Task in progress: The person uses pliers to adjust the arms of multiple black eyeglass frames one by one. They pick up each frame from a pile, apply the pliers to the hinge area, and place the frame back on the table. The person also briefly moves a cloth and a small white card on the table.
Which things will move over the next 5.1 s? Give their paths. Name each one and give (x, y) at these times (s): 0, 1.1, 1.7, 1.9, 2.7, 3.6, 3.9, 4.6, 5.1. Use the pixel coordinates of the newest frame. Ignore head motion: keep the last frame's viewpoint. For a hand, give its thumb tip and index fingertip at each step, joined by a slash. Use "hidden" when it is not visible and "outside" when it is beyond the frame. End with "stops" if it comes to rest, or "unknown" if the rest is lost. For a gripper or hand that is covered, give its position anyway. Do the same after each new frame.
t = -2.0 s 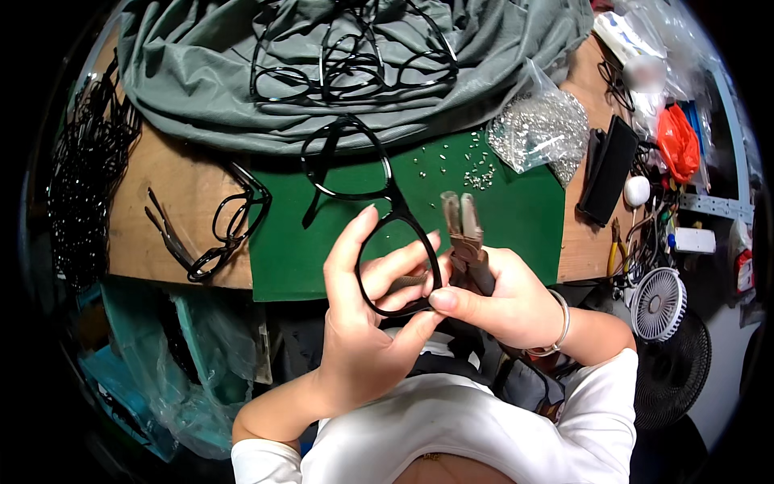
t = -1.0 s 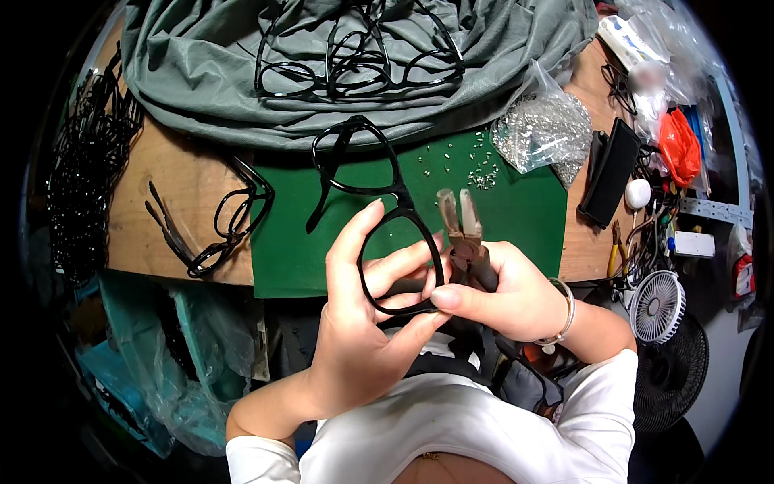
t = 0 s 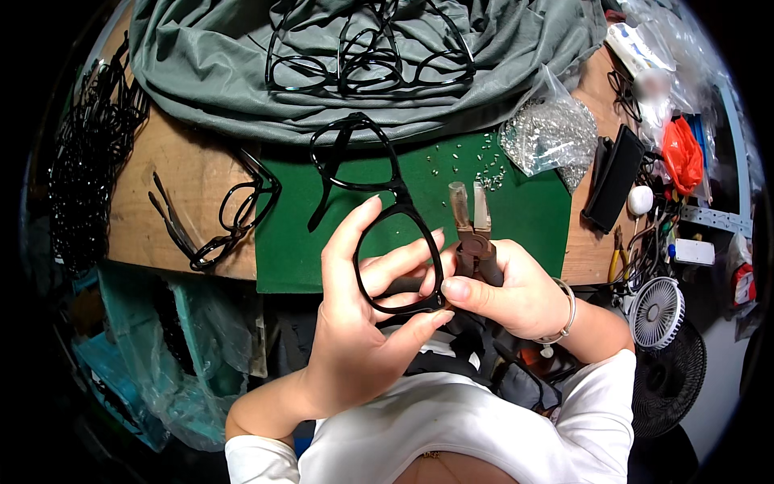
metal pliers with dark handles: (474, 242) (431, 318) (460, 209) (445, 190) (469, 215) (452, 299) (446, 295) (455, 236) (475, 238)
black eyeglass frame: (392, 198) (384, 215) (339, 250) (345, 260) (419, 279) (394, 340) (397, 340) (307, 228) (232, 198)
left hand: (443, 313)/(368, 201) (409, 330)/(358, 212) (382, 342)/(330, 249) (386, 341)/(332, 243) (428, 314)/(410, 262) (404, 357)/(418, 302) (411, 353)/(419, 295) (334, 243)/(325, 203) (250, 192)/(230, 164)
right hand: (445, 286)/(436, 289) (430, 344)/(452, 320) (464, 231)/(466, 215) (456, 211)/(462, 199) (431, 250)/(432, 259) (452, 332)/(458, 317) (448, 317)/(464, 293) (444, 258)/(454, 244) (458, 260)/(463, 247)

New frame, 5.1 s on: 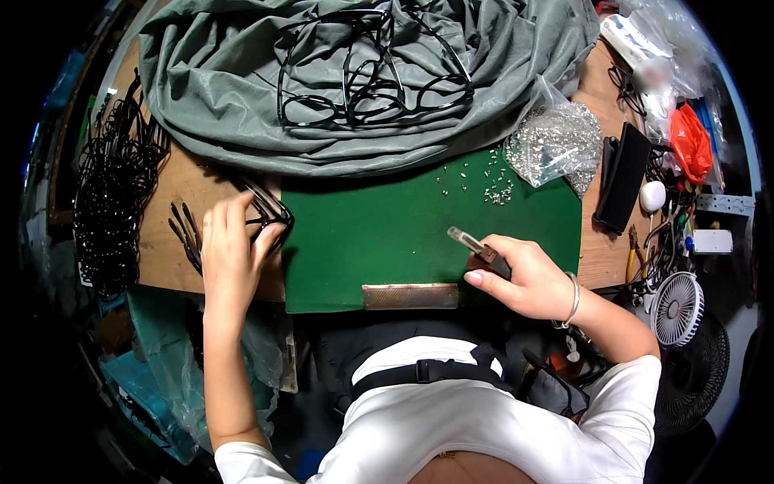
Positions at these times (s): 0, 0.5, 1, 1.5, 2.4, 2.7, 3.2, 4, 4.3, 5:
metal pliers with dark handles: (486, 254) (483, 222) (491, 208) (482, 230) (480, 267) (460, 326) (454, 313) (485, 218) (506, 220) (487, 250)
black eyeglass frame: (256, 230) (253, 239) (250, 248) stops
black eyeglass frame: hidden (384, 140) (371, 236) (384, 240) (387, 221) (393, 227) (391, 223) (401, 256) (404, 288) (434, 291)
left hand: (272, 222)/(252, 198) (383, 106)/(394, 104) (418, 332)/(359, 262) (435, 332)/(358, 238) (440, 327)/(365, 231) (436, 339)/(362, 231) (430, 325)/(373, 228) (425, 322)/(395, 252) (413, 297)/(418, 297) (451, 321)/(432, 277)
right hand: (470, 277)/(476, 263) (495, 244)/(497, 213) (494, 230)/(496, 214) (489, 247)/(490, 232) (454, 311)/(449, 305) (457, 356)/(461, 341) (454, 341)/(463, 315) (500, 236)/(496, 217) (503, 235)/(508, 230) (450, 268)/(452, 271)

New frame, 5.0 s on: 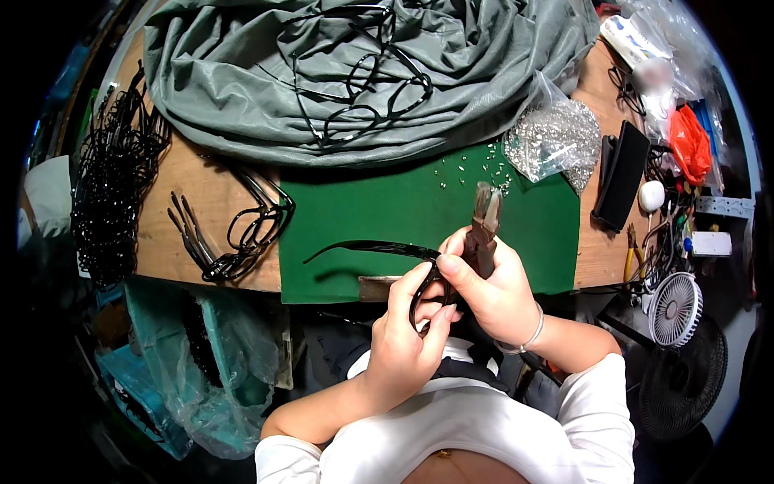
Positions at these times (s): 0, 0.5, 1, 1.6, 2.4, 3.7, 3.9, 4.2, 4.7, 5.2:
metal pliers with dark handles: (481, 238) (485, 238) (469, 309) (479, 255) (464, 248) (488, 229) (497, 276) (494, 243) (500, 263) (456, 315)
black eyeglass frame: (429, 281) (419, 334) (414, 347) (418, 333) (259, 209) (265, 232) stops
left hand: (446, 311)/(427, 265) (437, 350)/(430, 282) (421, 360)/(433, 311) (429, 344)/(435, 293) (284, 210)/(264, 179) (447, 320)/(372, 220) (451, 298)/(390, 220) (451, 294)/(392, 225) (441, 325)/(367, 217) (434, 324)/(376, 220)
right hand: (445, 255)/(447, 259) (463, 279)/(457, 287) (466, 339)/(475, 327) (476, 282)/(486, 264) (457, 268)/(464, 251) (489, 249)/(492, 233) (467, 290)/(471, 273) (458, 280)/(461, 276) (470, 312)/(468, 302) (454, 341)/(467, 321)

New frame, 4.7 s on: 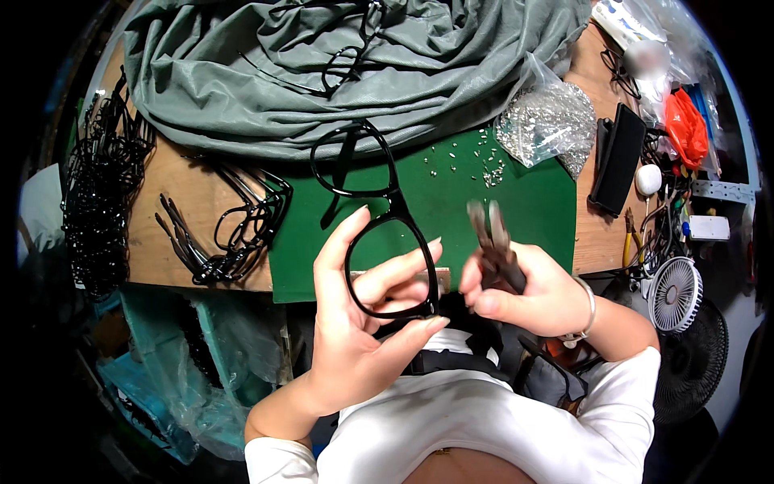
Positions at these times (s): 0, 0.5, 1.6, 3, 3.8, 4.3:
metal pliers with dark handles: (497, 254) (454, 309) (482, 186) (473, 221) (467, 303) (482, 265)
black eyeglass frame: (388, 204) (396, 210) (378, 245) (427, 329) (407, 346) (409, 335)
left hand: (437, 322)/(355, 211) (431, 321)/(364, 214) (418, 319)/(353, 240) (441, 344)/(433, 269) (419, 361)/(429, 311) (426, 347)/(430, 291)
right hand: (468, 307)/(465, 296) (452, 337)/(465, 315) (496, 204)/(498, 192) (452, 259)/(447, 273) (462, 334)/(472, 317) (479, 293)/(486, 268)

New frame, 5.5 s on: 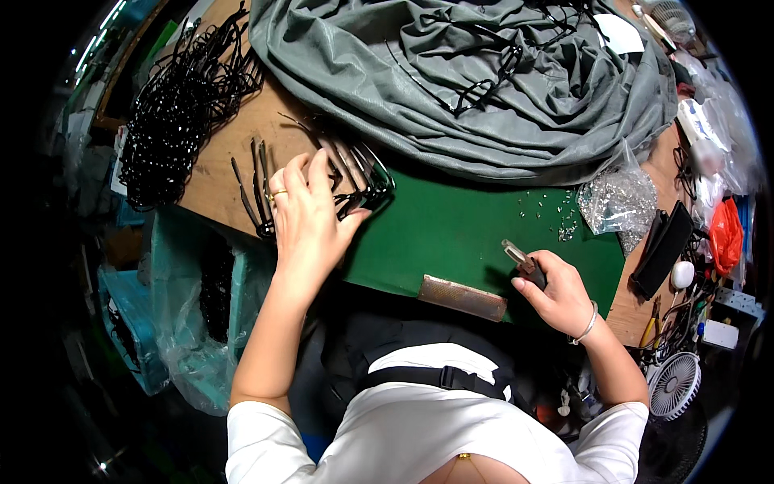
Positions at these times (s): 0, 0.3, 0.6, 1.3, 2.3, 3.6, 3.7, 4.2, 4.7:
metal pliers with dark handles: (527, 265) (530, 270) (523, 269) (539, 246) (535, 243) (513, 337) (510, 337) (549, 285) (554, 242)
black eyeglass frame: (333, 203) (305, 219) (271, 191) hidden hidden hidden hidden hidden hidden
black eyeglass frame: (489, 80) (489, 80) (489, 80) (539, 114) (472, 228) (486, 234) (489, 235) (478, 229) (460, 259)
nested stack of black eyeglass frames: (314, 196) (302, 213) (266, 187) stops
left hand: (354, 209)/(328, 161) (310, 244)/(312, 213) (290, 220)/(292, 170) (474, 130)/(473, 135) (490, 321)/(447, 220) (492, 334)/(465, 229) (493, 334)/(467, 230) (493, 319)/(462, 225) (477, 331)/(452, 253)
right hand: (518, 284)/(527, 270) (521, 286)/(529, 269) (516, 286)/(524, 271) (544, 266)/(558, 232) (541, 264)/(549, 249) (509, 364)/(511, 353) (506, 363)/(512, 352) (542, 304)/(544, 282) (550, 263)/(557, 252)

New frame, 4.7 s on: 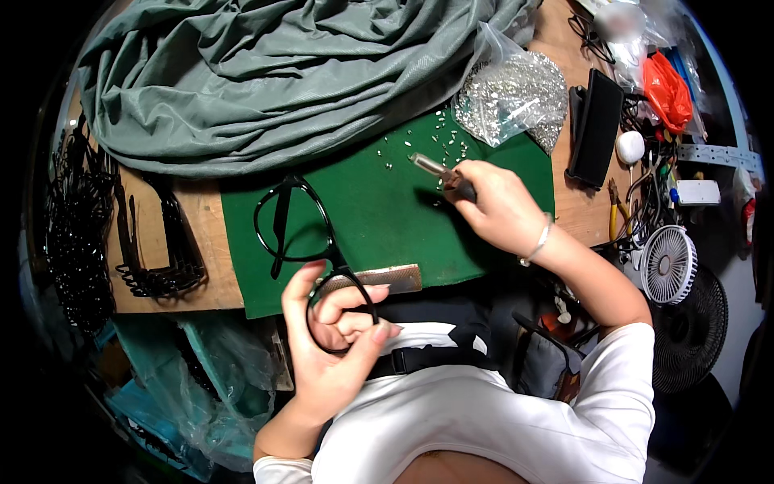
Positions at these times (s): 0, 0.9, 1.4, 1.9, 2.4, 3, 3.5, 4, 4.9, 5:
metal pliers with dark handles: (450, 178) (442, 221) (423, 223) (432, 221) (451, 270) (417, 302) (431, 227) (433, 204) (443, 190) (450, 185)
black eyeglass frame: (327, 260) (381, 288) (380, 331) (378, 326) (365, 344) (372, 351) (345, 336) (271, 238) hidden hidden
left hand: (380, 328)/(314, 258) (415, 316)/(383, 262) (415, 353)/(390, 276) (411, 343)/(386, 272) (389, 364)/(376, 294) (390, 365)/(389, 309) (387, 380)/(374, 329) (332, 114)/(324, 78) outside outside
right hand: (456, 203)/(460, 187) (396, 262)/(401, 257) (401, 265)/(407, 277) (394, 276)/(402, 266) (438, 312)/(442, 296) (423, 323)/(440, 302) (431, 248)/(440, 226) (433, 219)/(443, 210) (434, 196)/(439, 196) (442, 186)/(446, 188)

